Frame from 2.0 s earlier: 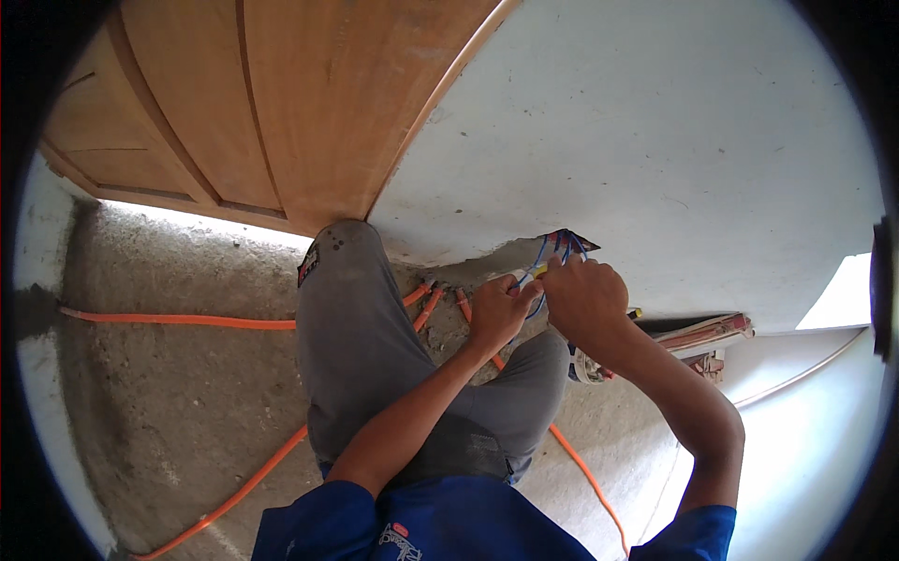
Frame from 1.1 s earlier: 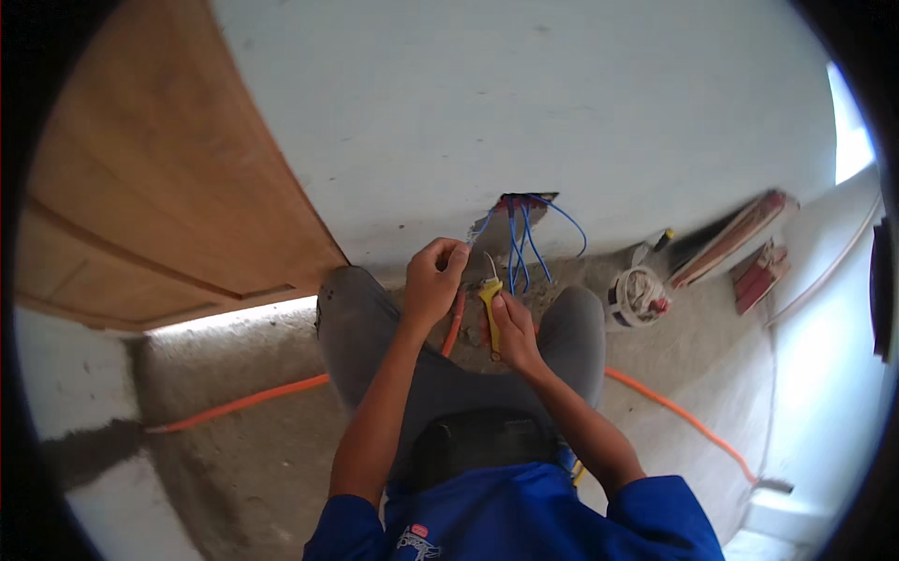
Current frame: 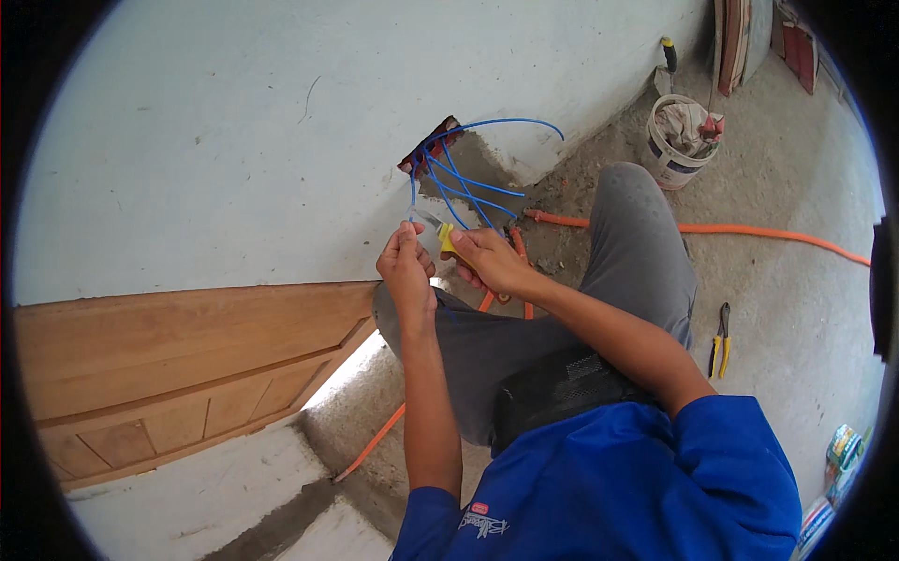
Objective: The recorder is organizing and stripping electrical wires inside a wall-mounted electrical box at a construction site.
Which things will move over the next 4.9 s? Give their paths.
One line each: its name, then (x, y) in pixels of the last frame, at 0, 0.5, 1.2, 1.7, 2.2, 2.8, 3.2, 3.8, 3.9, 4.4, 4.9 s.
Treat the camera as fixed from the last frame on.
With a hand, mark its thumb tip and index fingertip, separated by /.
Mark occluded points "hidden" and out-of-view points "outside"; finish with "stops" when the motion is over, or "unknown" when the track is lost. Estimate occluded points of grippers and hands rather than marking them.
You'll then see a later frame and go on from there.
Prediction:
yellow utility knife: (447, 238) (448, 237) (447, 237) (447, 237) (447, 235) (442, 226) (441, 227) (441, 217) (441, 215) (440, 207) (428, 216)
left hand: (403, 222)/(422, 230) (405, 227)/(424, 233) (405, 227)/(420, 230) (405, 227)/(421, 229) (404, 227)/(420, 230) (406, 228)/(420, 232) (410, 227)/(422, 235) (445, 209)/(431, 247) (439, 214)/(429, 249) (403, 227)/(409, 225) (409, 228)/(414, 226)
right hand: (453, 231)/(449, 264) (449, 229)/(451, 260) (451, 233)/(455, 267) (451, 233)/(450, 265) (451, 233)/(449, 264) (444, 224)/(453, 241) (443, 228)/(454, 243) (461, 236)/(467, 229) (464, 239)/(465, 227) (416, 218)/(413, 214) (441, 218)/(429, 210)

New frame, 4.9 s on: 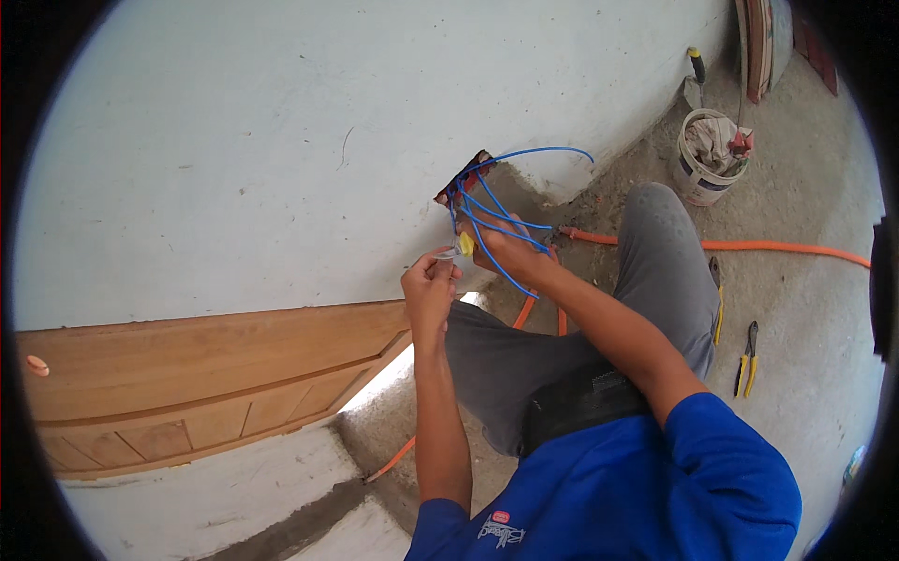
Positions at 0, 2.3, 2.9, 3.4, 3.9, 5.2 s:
yellow utility knife: (465, 243) (725, 378) stops
bunch of blue electrical wires: (483, 210) (481, 206) (486, 219) (487, 222) (467, 230) (472, 229)
right hand: (478, 242)/(466, 234) (456, 248)/(449, 227) (480, 249)/(472, 245) (626, 278)/(616, 275) (687, 330)/(701, 338) (695, 313)/(706, 310)

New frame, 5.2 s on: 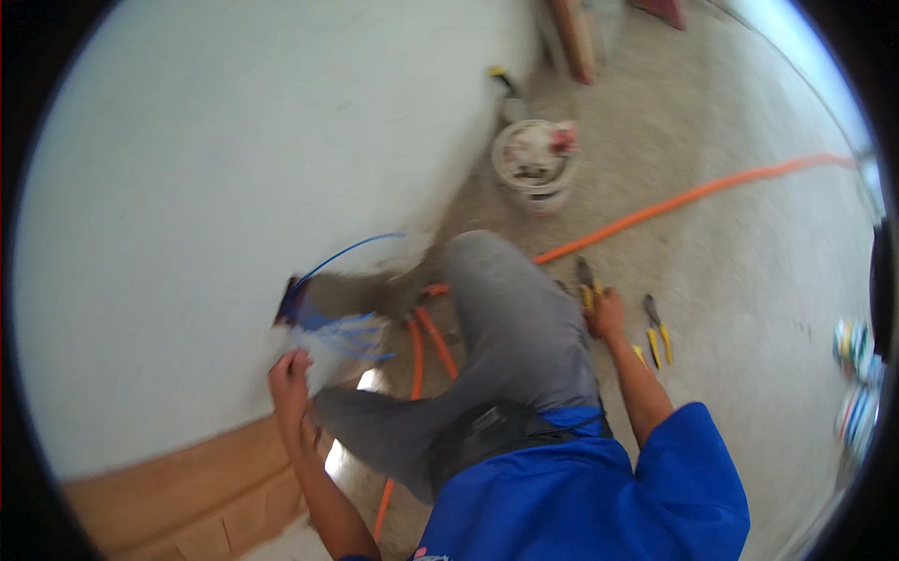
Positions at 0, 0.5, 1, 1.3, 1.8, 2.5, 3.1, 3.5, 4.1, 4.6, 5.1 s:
yellow and black combination pliers: (589, 285) (606, 283) (357, 384) (345, 361) (346, 353) (372, 357) (415, 385) (371, 365) (351, 360) (372, 350) (386, 354)
bunch of blue electrical wires: (332, 325) (335, 315) (335, 313) (332, 312) (333, 308) (338, 305) (332, 314) (333, 312) stops
left hand: (302, 351)/(308, 352) (310, 353)/(316, 350) (300, 346)/(301, 344) (298, 349)/(302, 346) (299, 348)/(303, 345) (340, 326)/(340, 321) (312, 344)/(309, 336) (304, 348)/(309, 341) (305, 350)/(309, 336) (308, 338)/(321, 332) (318, 335)/(320, 336)
right hand: (590, 310)/(602, 302) (614, 282)/(618, 288) (398, 414)/(372, 395) (382, 386)/(364, 359) (368, 375)/(375, 357) (399, 380)/(407, 359) (458, 399)/(467, 380) (415, 388)/(409, 372) (384, 382)/(365, 362) (390, 367)/(386, 346) (410, 370)/(406, 352)

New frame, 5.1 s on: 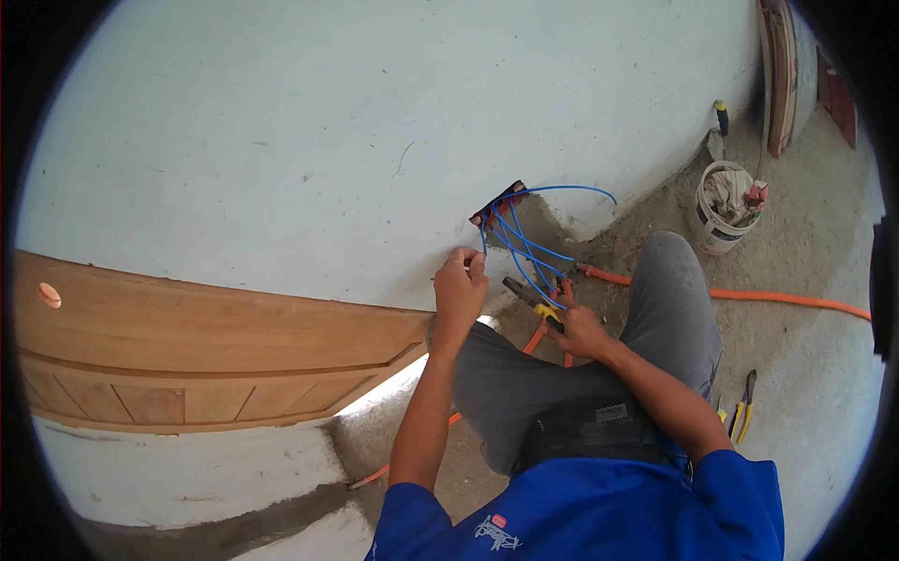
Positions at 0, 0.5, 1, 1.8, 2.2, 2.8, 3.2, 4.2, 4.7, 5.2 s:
yellow and black combination pliers: (538, 304) (537, 300) (524, 286) (522, 281) (519, 287) (540, 281) (566, 326) hidden hidden hidden
left hand: (483, 255)/(480, 258) (487, 260)/(482, 257) (479, 263)/(481, 255) (479, 265)/(482, 255) (489, 257)/(479, 248) (506, 258)/(480, 280) (486, 257)/(506, 257) (515, 269)/(517, 255) (520, 269)/(523, 256) (515, 275)/(512, 262)
right hand: (545, 331)/(547, 312) (542, 327)/(544, 306) (549, 314)/(536, 289) (533, 313)/(531, 292) (526, 312)/(535, 295) (536, 301)/(545, 287) (560, 322)/(550, 322) (726, 417)/(734, 415) (717, 410)/(721, 412) (724, 399)/(727, 402)

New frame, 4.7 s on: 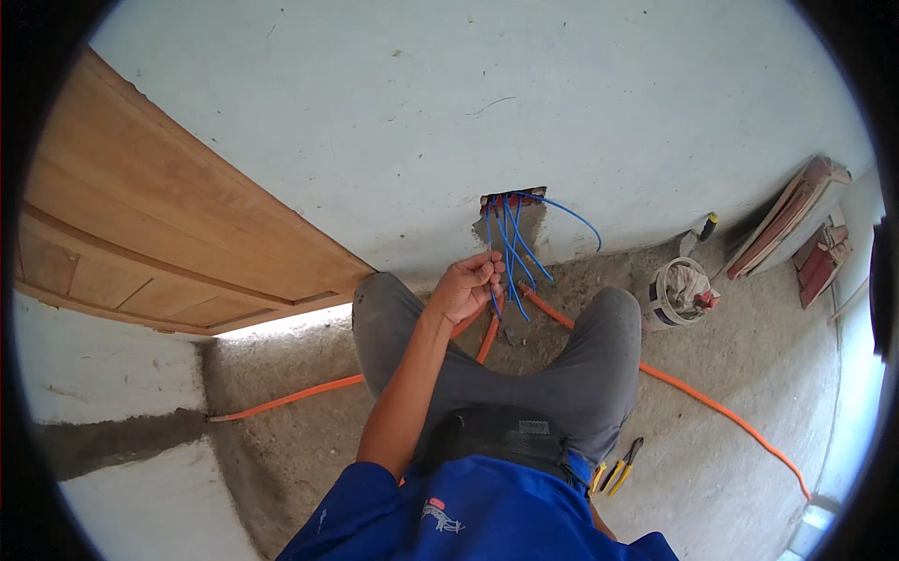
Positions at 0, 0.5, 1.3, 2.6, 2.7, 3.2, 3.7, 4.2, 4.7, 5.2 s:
left hand: (492, 265)/(499, 255) (484, 269)/(485, 255) (499, 222)/(487, 211) (493, 211)/(504, 214) (493, 215)/(505, 218) (507, 238)/(515, 243) (494, 249)/(500, 242) (482, 233)/(488, 218) (513, 251)/(520, 239) (507, 243)/(516, 231)
right hand: (595, 461)/(598, 464) (605, 454)/(607, 457) (561, 321)/(564, 313) (560, 225)/(565, 224) (566, 232)/(569, 232) (550, 265)/(548, 268) (596, 243)/(597, 248) (532, 265)/(531, 266) (571, 282)/(568, 285) (563, 281)/(565, 288)

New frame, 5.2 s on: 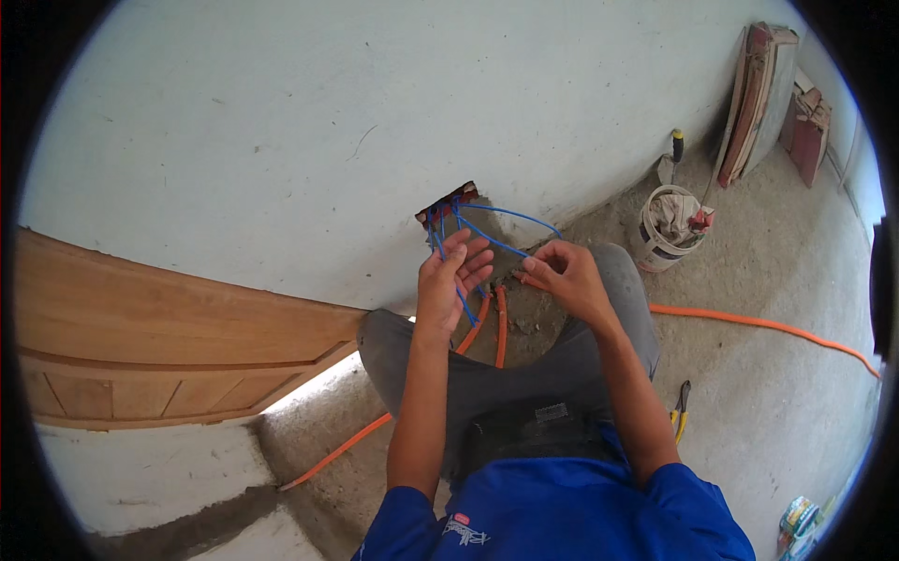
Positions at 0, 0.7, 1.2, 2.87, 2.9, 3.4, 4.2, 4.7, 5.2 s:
bunch of blue electrical wires: (469, 236) (477, 237) (475, 246) (513, 236) (514, 235) (506, 233) (481, 230) (502, 235) (501, 235)
left hand: (459, 248)/(466, 233) (462, 233)/(478, 223) (481, 243)/(486, 237) (514, 233)/(510, 231) (515, 234)/(511, 231) (493, 218)/(490, 214) (471, 213)/(466, 208) (494, 220)/(490, 215) (496, 219)/(492, 212)
right hand: (526, 263)/(534, 269) (537, 254)/(542, 259) (524, 284)/(537, 291) (610, 253)/(614, 251) (628, 262)/(630, 260) (665, 426)/(665, 428) (598, 430)/(598, 431) (616, 405)/(614, 407) (623, 385)/(630, 383)

